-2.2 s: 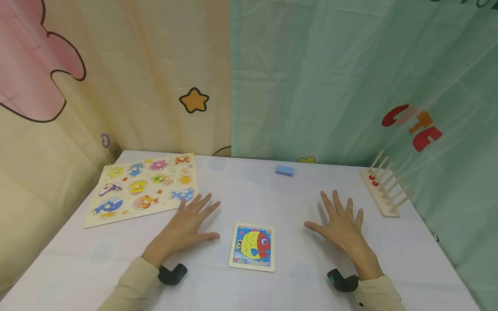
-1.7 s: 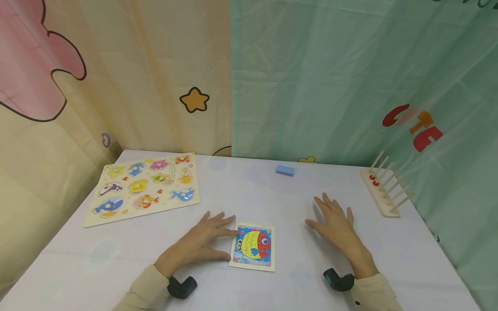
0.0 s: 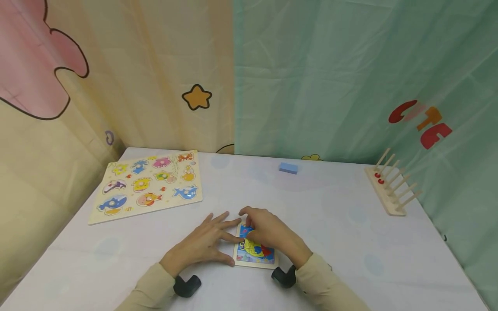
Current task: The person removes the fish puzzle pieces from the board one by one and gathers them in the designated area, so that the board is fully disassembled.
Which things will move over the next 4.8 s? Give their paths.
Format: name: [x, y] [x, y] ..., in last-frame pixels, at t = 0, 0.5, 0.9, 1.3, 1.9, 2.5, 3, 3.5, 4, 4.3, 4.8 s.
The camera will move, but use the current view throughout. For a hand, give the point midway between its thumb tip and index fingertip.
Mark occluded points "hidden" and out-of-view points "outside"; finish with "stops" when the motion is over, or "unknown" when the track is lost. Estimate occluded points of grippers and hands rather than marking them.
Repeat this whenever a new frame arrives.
blue corner jigsaw piece: [246, 230] [246, 230] [246, 230] [244, 230] [245, 229] [246, 229] [247, 230] [267, 231] [288, 232] stops
right hand: [241, 227] [241, 228] [241, 228] [242, 234] [243, 233] [242, 236] [241, 229] [264, 228] [285, 228] stops

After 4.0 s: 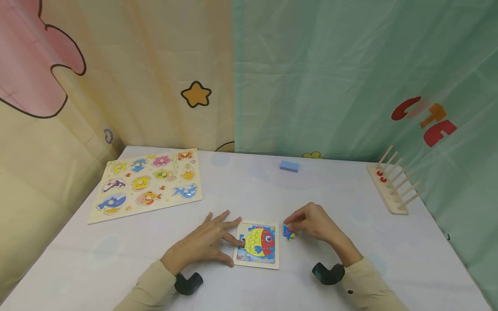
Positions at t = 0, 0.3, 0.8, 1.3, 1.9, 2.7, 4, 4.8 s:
blue and yellow edge jigsaw piece: [259, 231] [259, 231] [259, 231] [259, 231] [259, 231] [257, 231] [257, 231] [274, 231]
right hand: [286, 228] [286, 229] [286, 230] [286, 231] [282, 225] [254, 235] [255, 235] [276, 228]

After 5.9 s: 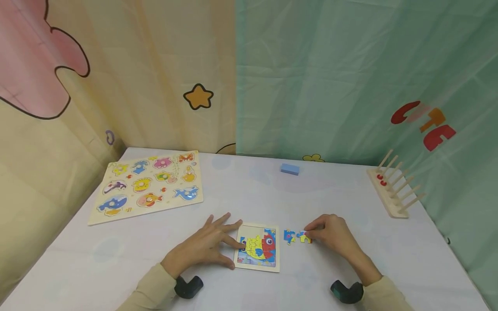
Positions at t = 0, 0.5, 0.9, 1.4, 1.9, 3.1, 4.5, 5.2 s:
red and blue fish-eye jigsaw piece: [270, 237] [270, 237] [270, 237] [270, 237] [270, 237] [270, 239] [285, 235] [318, 239]
right hand: [306, 235] [306, 237] [306, 235] [284, 228] [262, 229] [264, 228] [282, 235] [317, 238]

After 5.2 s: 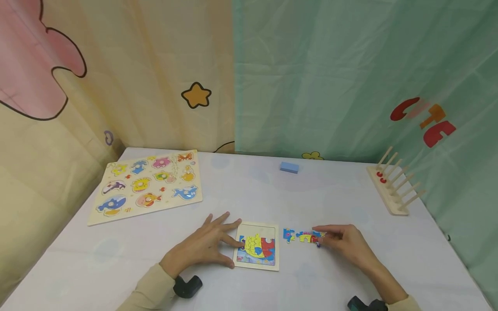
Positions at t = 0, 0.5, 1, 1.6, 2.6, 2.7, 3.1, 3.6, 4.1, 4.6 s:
right hand: [316, 237] [320, 238] [321, 238] [322, 236] [279, 233] [275, 232] [254, 237] [247, 245] stops

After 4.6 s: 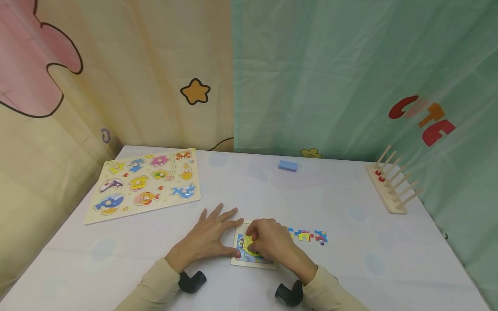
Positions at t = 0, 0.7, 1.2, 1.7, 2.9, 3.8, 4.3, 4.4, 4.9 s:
blue and yellow fish-tail jigsaw piece: [244, 242] [244, 245] [246, 240] [267, 242] [288, 248] [288, 250] hidden hidden hidden
right hand: [246, 245] [244, 248] [247, 239] [267, 242] [290, 250] [287, 242] [257, 241] [256, 243] [255, 244]

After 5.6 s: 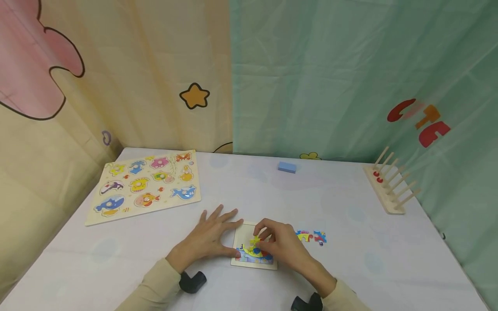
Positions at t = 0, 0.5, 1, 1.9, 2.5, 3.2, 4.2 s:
yellow fish-body jigsaw piece: [256, 244] [264, 242] [294, 246] [304, 249] [304, 250] hidden hidden
right hand: [254, 242] [265, 240] [294, 245] [305, 249] [305, 250] [281, 243] [269, 248]

